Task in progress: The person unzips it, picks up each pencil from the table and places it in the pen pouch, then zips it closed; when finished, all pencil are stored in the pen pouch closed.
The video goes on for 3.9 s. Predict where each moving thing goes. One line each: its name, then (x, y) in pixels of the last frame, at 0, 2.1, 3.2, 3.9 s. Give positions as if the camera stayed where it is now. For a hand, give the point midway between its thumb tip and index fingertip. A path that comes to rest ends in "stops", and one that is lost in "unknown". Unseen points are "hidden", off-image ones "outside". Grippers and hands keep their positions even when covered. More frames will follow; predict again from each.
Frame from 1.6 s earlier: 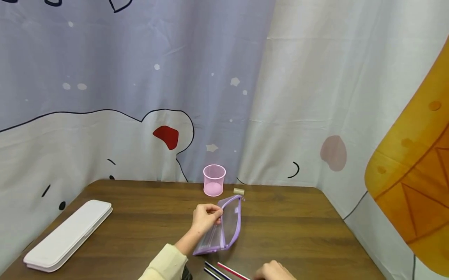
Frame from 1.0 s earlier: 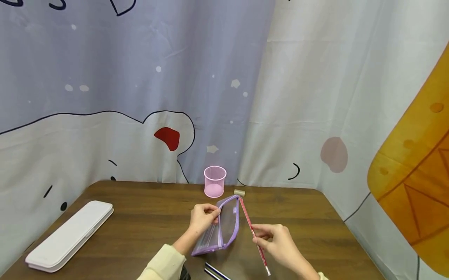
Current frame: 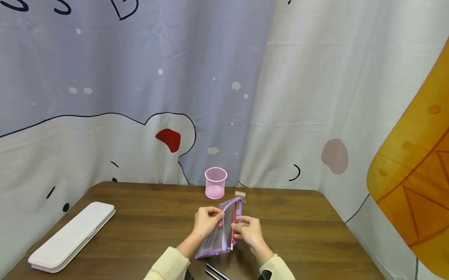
red pencil: (234, 226) (217, 219) (217, 219) hidden
blue pencil: (219, 273) (234, 274) (232, 232) (226, 225)
right hand: (231, 219) outside (229, 225) (225, 220)

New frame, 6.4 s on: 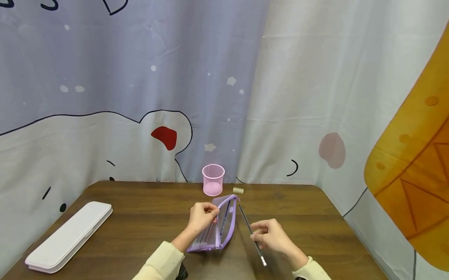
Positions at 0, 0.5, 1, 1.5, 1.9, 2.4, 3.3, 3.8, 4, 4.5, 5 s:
purple mesh pen pouch: (217, 228) (217, 229) (218, 230) (218, 231) (218, 231) (221, 230) (227, 244) (226, 241) (226, 236) (223, 230) (221, 231)
black pencil: (252, 233) (235, 227) (233, 226) (229, 226) (227, 225) (226, 224) hidden hidden hidden hidden hidden
left hand: (217, 209) (219, 210) (221, 211) (221, 211) (221, 211) (219, 210) (222, 224) (208, 241) (194, 245) (195, 222) (190, 220)
right hand: (247, 229) (232, 221) (231, 220) (227, 221) (227, 219) (242, 228) (254, 227) (253, 227) (254, 225) (253, 221) (251, 222)

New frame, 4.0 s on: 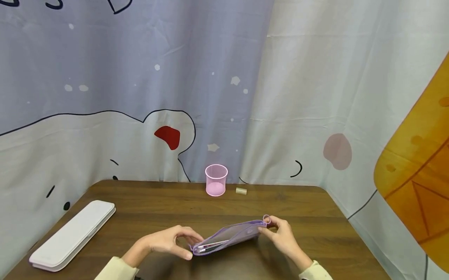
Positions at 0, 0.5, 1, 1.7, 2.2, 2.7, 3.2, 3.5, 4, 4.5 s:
purple mesh pen pouch: (229, 236) (226, 230) (225, 232) (223, 232) (217, 236) (216, 235) (217, 236) (218, 237) (222, 236) (228, 233)
left hand: (197, 246) (198, 223) (193, 221) (212, 212) (253, 217) (248, 217) (245, 221) (238, 220) (223, 218) (205, 214)
right hand: (257, 226) (256, 222) (254, 223) (252, 225) (244, 226) (245, 226) (245, 226) (247, 225) (249, 225) (257, 224)

